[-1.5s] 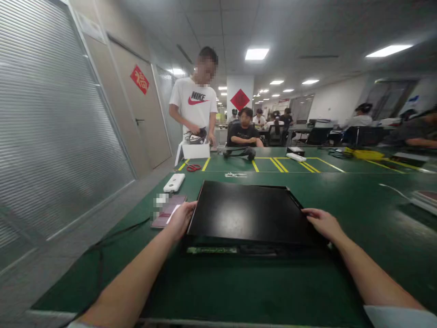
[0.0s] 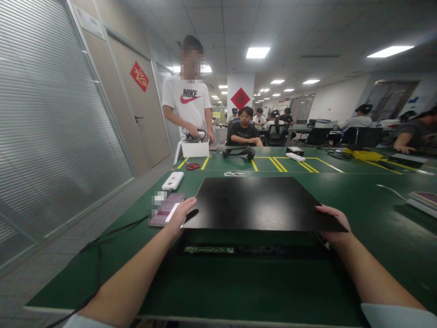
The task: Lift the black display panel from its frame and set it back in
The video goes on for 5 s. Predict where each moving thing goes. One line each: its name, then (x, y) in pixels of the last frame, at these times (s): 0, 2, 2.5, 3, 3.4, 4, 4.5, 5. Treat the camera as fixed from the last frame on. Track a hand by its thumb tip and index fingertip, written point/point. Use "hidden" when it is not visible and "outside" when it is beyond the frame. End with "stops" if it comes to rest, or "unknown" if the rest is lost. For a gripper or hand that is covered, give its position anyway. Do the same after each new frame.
left hand: (199, 200)/(203, 198) (201, 218)/(203, 210) (202, 217)/(203, 208) (198, 199)/(199, 194) (201, 205)/(203, 196) (199, 202)/(200, 199) stops

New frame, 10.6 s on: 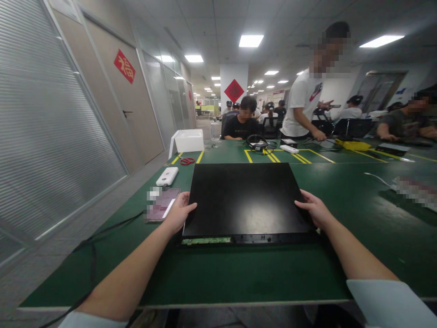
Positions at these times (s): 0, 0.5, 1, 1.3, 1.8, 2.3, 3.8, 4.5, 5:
left hand: (199, 204)/(193, 195) (198, 205)/(193, 196) (199, 204)/(194, 196) (199, 204)/(195, 195) (199, 207)/(196, 200) (200, 208)/(197, 202) (201, 209)/(199, 206) (200, 209)/(197, 203) (200, 209)/(198, 201)
right hand: (293, 202)/(292, 190) (293, 202)/(292, 191) (293, 202)/(292, 191) (293, 202)/(291, 191) (294, 203)/(291, 193) (293, 202)/(293, 196) (293, 204)/(291, 197) stops

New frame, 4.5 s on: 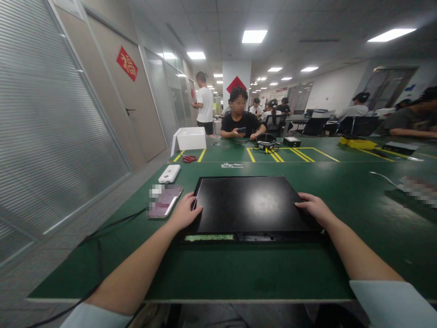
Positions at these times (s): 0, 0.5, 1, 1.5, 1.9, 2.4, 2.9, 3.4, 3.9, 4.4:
left hand: (201, 206)/(199, 200) (202, 206)/(200, 199) (201, 206)/(200, 198) (201, 206)/(200, 198) (201, 206)/(200, 198) (201, 206)/(201, 198) (203, 204)/(201, 197) (198, 198)/(200, 191) (198, 194)/(195, 184) (200, 193)/(196, 186)

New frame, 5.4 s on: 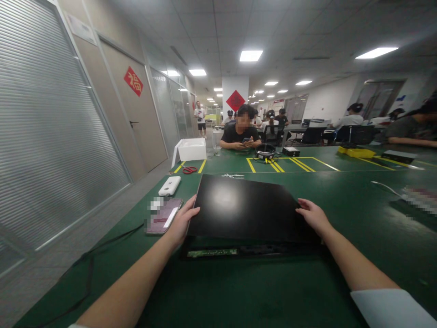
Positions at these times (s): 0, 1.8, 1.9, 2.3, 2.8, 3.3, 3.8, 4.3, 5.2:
black display panel: (248, 207) hidden hidden (332, 194) (332, 194) (329, 193) (297, 197) (260, 203) (244, 205)

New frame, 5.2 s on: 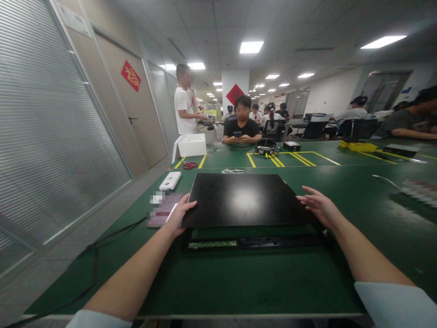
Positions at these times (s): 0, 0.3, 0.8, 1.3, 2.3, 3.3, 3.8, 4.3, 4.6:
black display panel: (244, 199) (245, 201) (247, 204) (248, 205) (248, 205) (252, 215) (251, 212) stops
left hand: (199, 203)/(198, 193) (200, 204)/(199, 196) (204, 207)/(202, 199) (206, 208)/(204, 199) (206, 205)/(202, 198) (203, 212)/(201, 208) unknown
right hand: (304, 197)/(302, 188) (304, 197)/(302, 191) (304, 197)/(301, 195) (305, 197)/(303, 196) (302, 205)/(298, 203) (302, 200)/(302, 203) unknown

